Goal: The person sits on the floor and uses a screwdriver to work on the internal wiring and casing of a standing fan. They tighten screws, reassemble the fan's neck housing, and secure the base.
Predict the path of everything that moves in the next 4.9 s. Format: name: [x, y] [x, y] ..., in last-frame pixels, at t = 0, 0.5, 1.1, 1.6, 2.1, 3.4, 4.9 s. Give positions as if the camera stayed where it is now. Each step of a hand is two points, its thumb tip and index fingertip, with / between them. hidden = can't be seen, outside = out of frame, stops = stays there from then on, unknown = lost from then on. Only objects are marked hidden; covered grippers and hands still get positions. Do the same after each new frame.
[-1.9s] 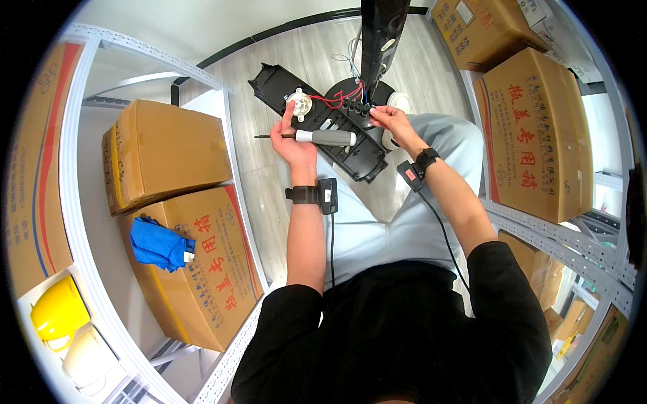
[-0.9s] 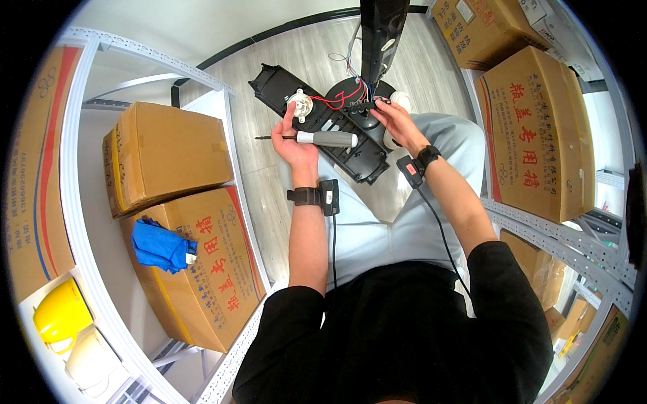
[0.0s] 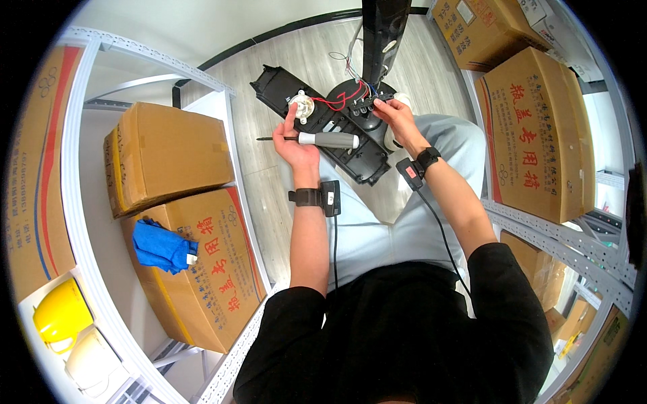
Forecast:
black wired push-button switch block: [367, 103] [368, 101] [371, 108] [371, 105] [370, 104] [357, 118] [349, 122]
right hand: [376, 100]/[379, 105] [381, 97]/[374, 92] [389, 101]/[379, 98] [390, 105]/[383, 101] [390, 98]/[382, 101] [373, 133]/[375, 117] [372, 144]/[366, 125]

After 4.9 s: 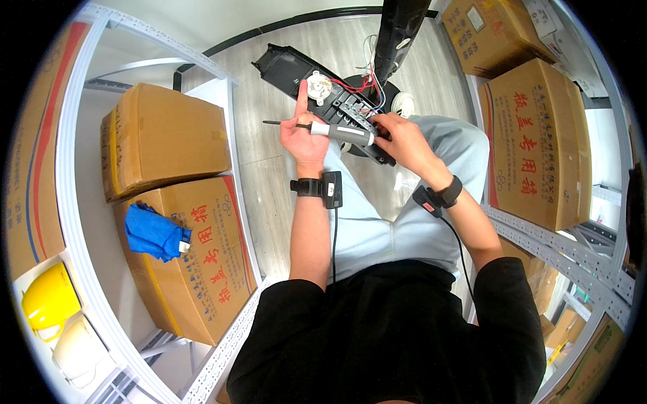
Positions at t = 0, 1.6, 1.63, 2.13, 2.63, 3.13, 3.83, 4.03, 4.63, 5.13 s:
gray and white screwdriver: [331, 131] [361, 78] [359, 78] [350, 79] [353, 75] [381, 87] [376, 93] stops
black fan housing panel with white timer: [330, 103] [345, 115] stops
black wired push-button switch block: [357, 115] [359, 134] stops
left hand: [291, 119]/[306, 85] [329, 102]/[319, 92] [329, 102]/[319, 92] [331, 104]/[322, 94] [331, 104]/[323, 93] [323, 98]/[323, 92] [319, 99]/[324, 95] [319, 100]/[324, 95] [324, 99]/[325, 95] [325, 100]/[325, 96]
right hand: [378, 138]/[373, 119] [374, 83]/[378, 68] [373, 82]/[377, 68] [362, 82]/[367, 70] [367, 78]/[371, 66] [405, 86]/[402, 76] [398, 95]/[396, 83] [398, 94]/[397, 81] [395, 95]/[394, 81] [396, 101]/[394, 83]

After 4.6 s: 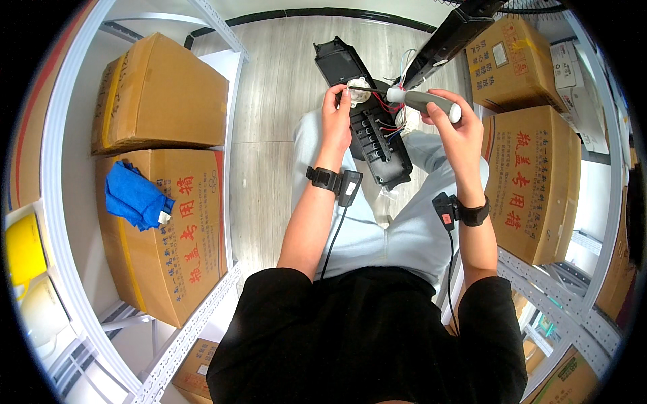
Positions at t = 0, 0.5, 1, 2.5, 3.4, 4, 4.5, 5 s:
black fan housing panel with white timer: [365, 111] [364, 111] [364, 111] [359, 99] stops
left hand: [347, 91]/[348, 87] [348, 92]/[349, 88] [349, 92]/[349, 88] [369, 113]/[336, 74] [368, 112]/[336, 75] unknown
right hand: [428, 106]/[430, 92] [427, 111]/[429, 95] [423, 108]/[427, 88] [414, 111]/[427, 94] [404, 105]/[418, 79] [409, 97]/[419, 73] [407, 102]/[418, 81] [409, 100]/[420, 79]

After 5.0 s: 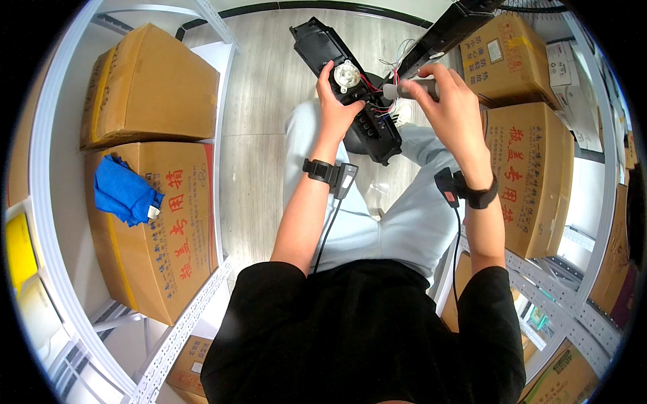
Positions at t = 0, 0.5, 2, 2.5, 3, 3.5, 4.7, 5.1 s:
gray and white screwdriver: [400, 90] [399, 89] [401, 91] [401, 91] [403, 94] [399, 93] [374, 65] [386, 63]
left hand: [359, 103]/[329, 64] [360, 104]/[329, 63] [357, 102]/[326, 62] [358, 103]/[327, 62] [358, 102]/[326, 62] [358, 102]/[326, 62] [361, 103]/[337, 72] [356, 88]/[338, 72]
right hand: [407, 92]/[419, 71] [415, 87]/[422, 73] [410, 99]/[423, 77] [412, 92]/[421, 73] [412, 97]/[422, 78] [409, 94]/[418, 79] [389, 75]/[396, 57] [401, 72]/[411, 56]

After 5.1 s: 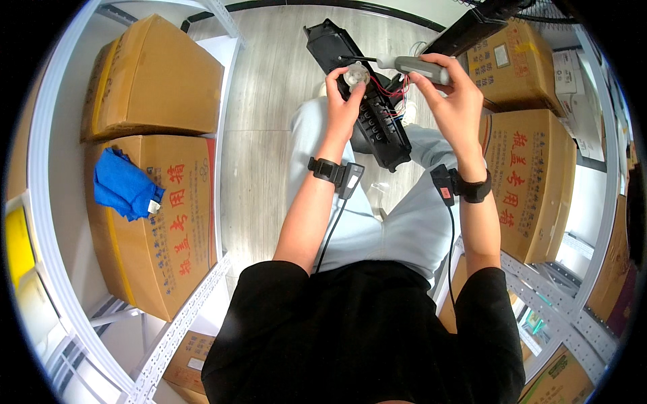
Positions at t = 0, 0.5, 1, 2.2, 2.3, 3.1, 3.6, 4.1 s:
gray and white screwdriver: [398, 64] [416, 79] [422, 79] [412, 83] [412, 84] [406, 85] [440, 97] [457, 129]
left hand: [364, 86]/[347, 70] [341, 76]/[346, 69] [343, 77]/[345, 73] [350, 81]/[348, 76] [351, 81]/[348, 76] [352, 82]/[349, 76] [370, 97]/[329, 63] [368, 97]/[323, 62]
right hand: [413, 73]/[423, 57] [435, 86]/[443, 73] [439, 87]/[447, 74] [434, 98]/[438, 79] [433, 99]/[436, 79] [434, 104]/[430, 86] [463, 115]/[467, 97] [479, 141]/[482, 122]

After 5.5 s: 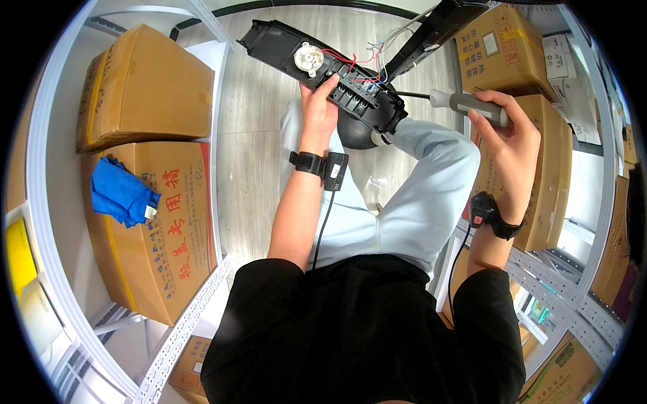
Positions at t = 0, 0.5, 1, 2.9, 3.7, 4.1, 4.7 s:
gray and white screwdriver: [453, 101] [444, 100] [422, 108] [402, 100] stops
black wired push-button switch block: [356, 94] [348, 93] [344, 93] stops
right hand: [475, 115]/[481, 100] [466, 115]/[471, 98] [443, 120]/[446, 100] [410, 103]/[424, 72] [413, 101]/[421, 80] [416, 102]/[425, 82] [412, 103]/[424, 85]

